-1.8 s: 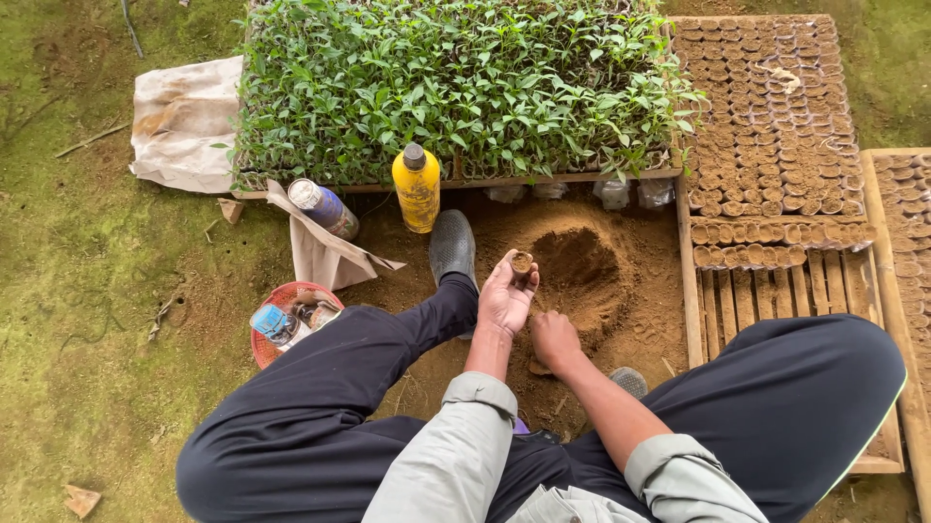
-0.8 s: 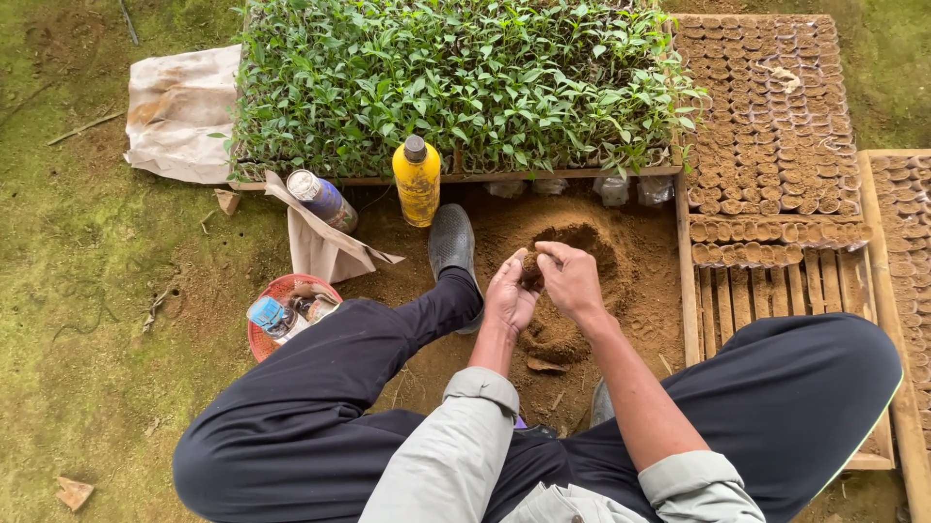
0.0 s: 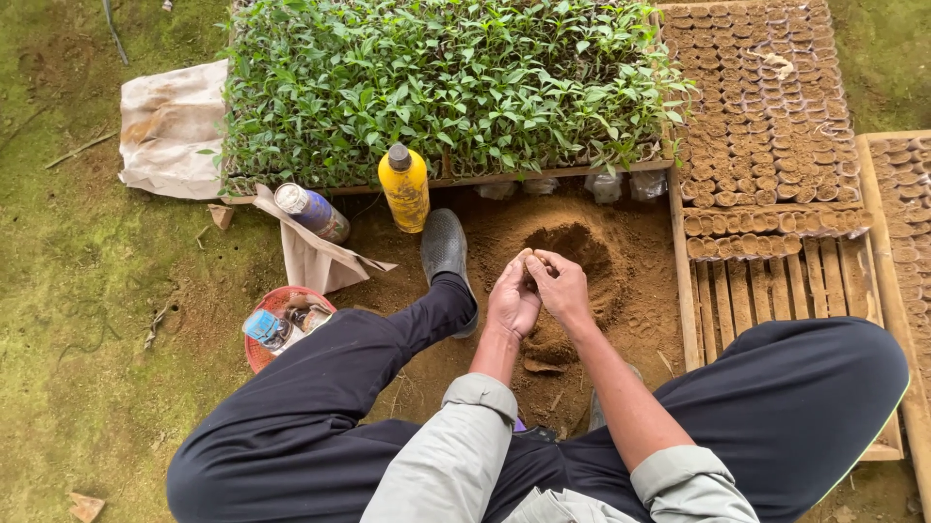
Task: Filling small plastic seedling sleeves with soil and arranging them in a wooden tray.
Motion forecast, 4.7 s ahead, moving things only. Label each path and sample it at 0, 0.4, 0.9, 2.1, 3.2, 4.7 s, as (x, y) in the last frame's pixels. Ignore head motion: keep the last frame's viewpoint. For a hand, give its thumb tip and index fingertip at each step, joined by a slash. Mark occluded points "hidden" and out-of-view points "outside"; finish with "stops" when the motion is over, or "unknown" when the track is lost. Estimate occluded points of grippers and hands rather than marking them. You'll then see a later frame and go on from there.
small plastic seedling sleeve: (531, 270) (544, 265) (612, 271) (807, 242) (819, 242) (819, 242)
left hand: (516, 260)/(525, 248) (523, 259)/(537, 250) (580, 251)/(606, 263) (751, 319)/(720, 305) (692, 335)/(684, 335) (602, 302)/(605, 297)
right hand: (524, 258)/(532, 252) (540, 260)/(547, 249) (618, 263)/(624, 257) (793, 243)/(795, 243) (810, 245)/(796, 244) (621, 226)/(613, 209)

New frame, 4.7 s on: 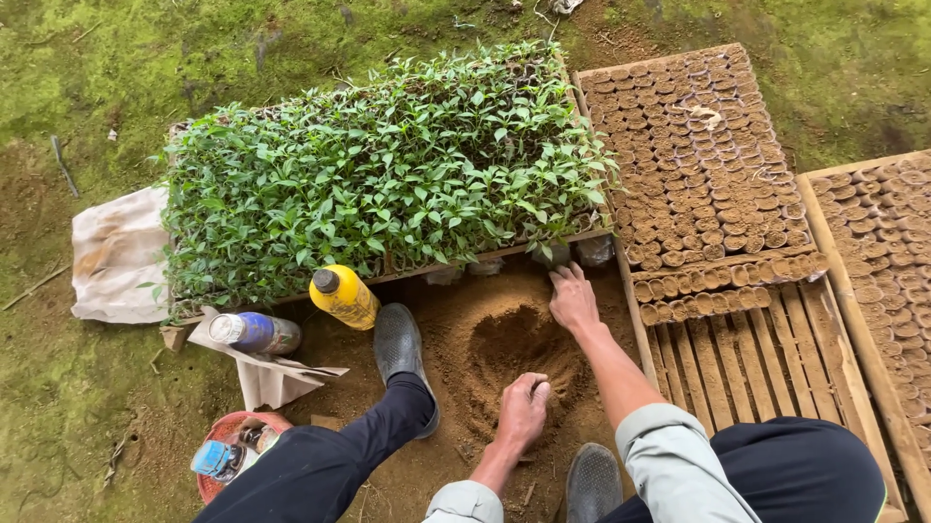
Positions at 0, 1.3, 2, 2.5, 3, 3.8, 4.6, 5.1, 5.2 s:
small plastic seedling sleeve: hidden (493, 361) (500, 356) (498, 358) (496, 358) (484, 366) stops
left hand: (546, 387)/(549, 379) (484, 362)/(472, 349) (500, 368)/(495, 361) (493, 367)/(496, 367) (492, 369)/(495, 371) (477, 373)/(482, 375) (469, 375)/(471, 377) (475, 370)/(480, 370) (478, 371)/(483, 370)
right hand: (562, 292)/(552, 274) (512, 352)/(510, 351) (506, 365)/(504, 360) (502, 370)/(498, 365) (506, 360)/(506, 354) (497, 365)/(504, 353) (539, 374)/(535, 374) (484, 368)/(481, 356) (486, 367)/(482, 356)

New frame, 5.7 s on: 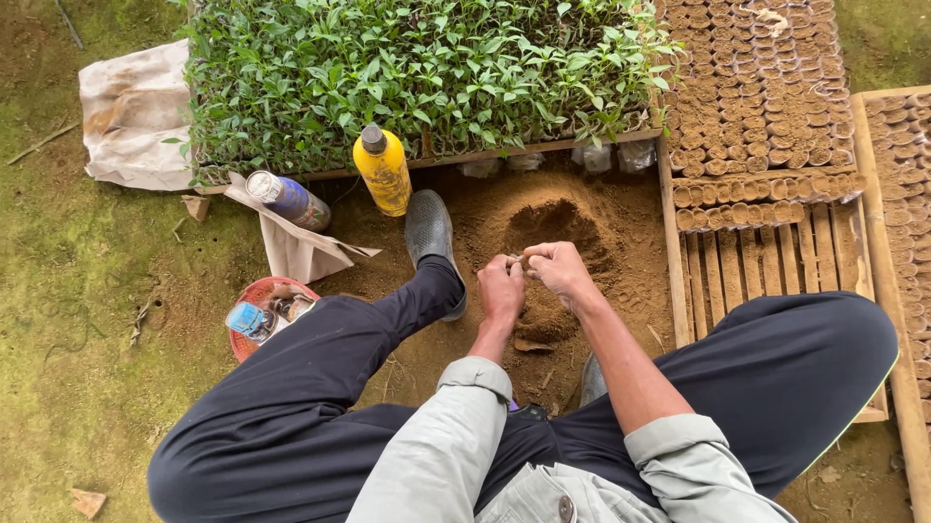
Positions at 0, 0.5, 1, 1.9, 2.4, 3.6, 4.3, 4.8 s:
small plastic seedling sleeve: (516, 263) (521, 263) (534, 258) (520, 253) (557, 253) (537, 263) (549, 264) (551, 264)
left hand: (519, 268)/(523, 267) (521, 266)/(526, 266) (513, 261)/(522, 269) (509, 245)/(513, 238) (546, 251)/(548, 235) (520, 254)/(528, 247) (535, 255)/(543, 248) (537, 251)/(545, 244)
right hand: (534, 263)/(523, 249) (538, 275)/(532, 268) (543, 268)/(540, 264) (567, 292)/(579, 289) (577, 297)/(578, 298) (572, 256)/(573, 252) (569, 256)/(565, 248) (572, 255)/(564, 246)

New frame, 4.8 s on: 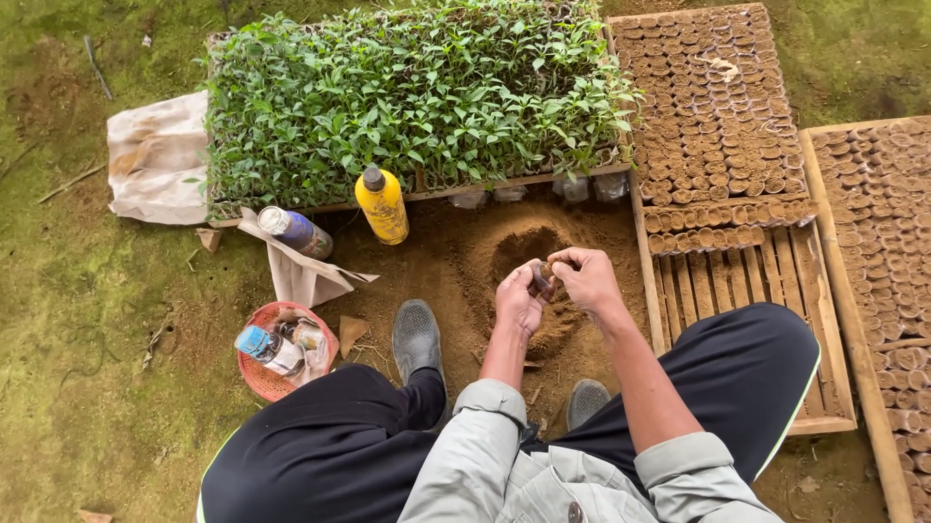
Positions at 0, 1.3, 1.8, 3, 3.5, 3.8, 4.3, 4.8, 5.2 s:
small plastic seedling sleeve: (540, 279) (540, 275) (538, 276) (526, 272) stops
left hand: (526, 266)/(533, 260) (525, 264)/(534, 258) (525, 264)/(532, 259) (512, 267)/(518, 261) (503, 262)/(511, 256) (504, 259)/(511, 254) stops
right hand: (556, 270)/(548, 261) (556, 278)/(546, 264) (546, 266)/(551, 258) (547, 268)/(548, 262) (520, 317)/(520, 294) (532, 318)/(531, 318) (535, 254)/(535, 247) (533, 263)/(518, 253) (516, 265)/(525, 253)

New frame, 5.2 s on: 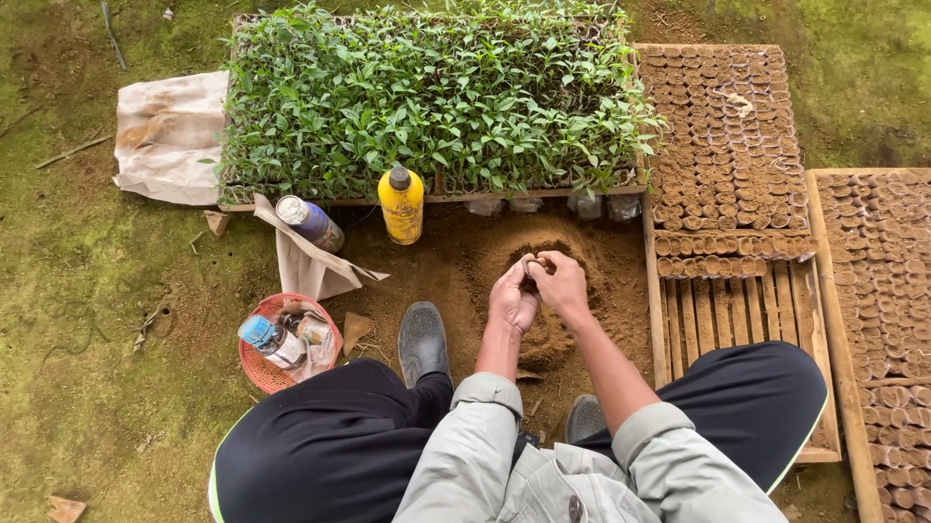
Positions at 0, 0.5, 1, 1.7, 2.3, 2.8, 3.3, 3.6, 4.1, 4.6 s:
right hand: (528, 269)/(537, 258) (542, 308)/(555, 305) (543, 317)/(538, 318) (536, 262)/(527, 255) (523, 255)/(530, 253) (528, 328)/(548, 319) (547, 288)/(546, 283) (538, 257)/(535, 248) (535, 252)/(540, 246) (538, 257)/(548, 252)

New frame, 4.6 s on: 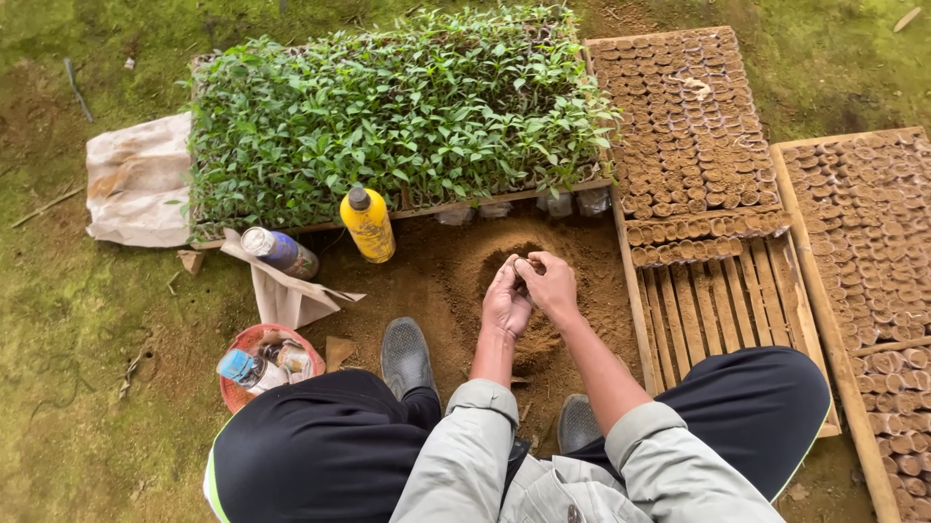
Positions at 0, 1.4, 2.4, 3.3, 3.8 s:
small plastic seedling sleeve: (521, 272) (747, 232) (743, 232) (758, 236) (758, 236)
left hand: (507, 265)/(513, 253) (658, 323)/(619, 287) (653, 321)/(616, 284) (574, 324)/(574, 319) (557, 284)/(556, 287)
right hand: (517, 265)/(528, 259) (747, 226)/(746, 226) (730, 228)/(736, 229) (583, 294)/(581, 284) (581, 227)/(572, 216)

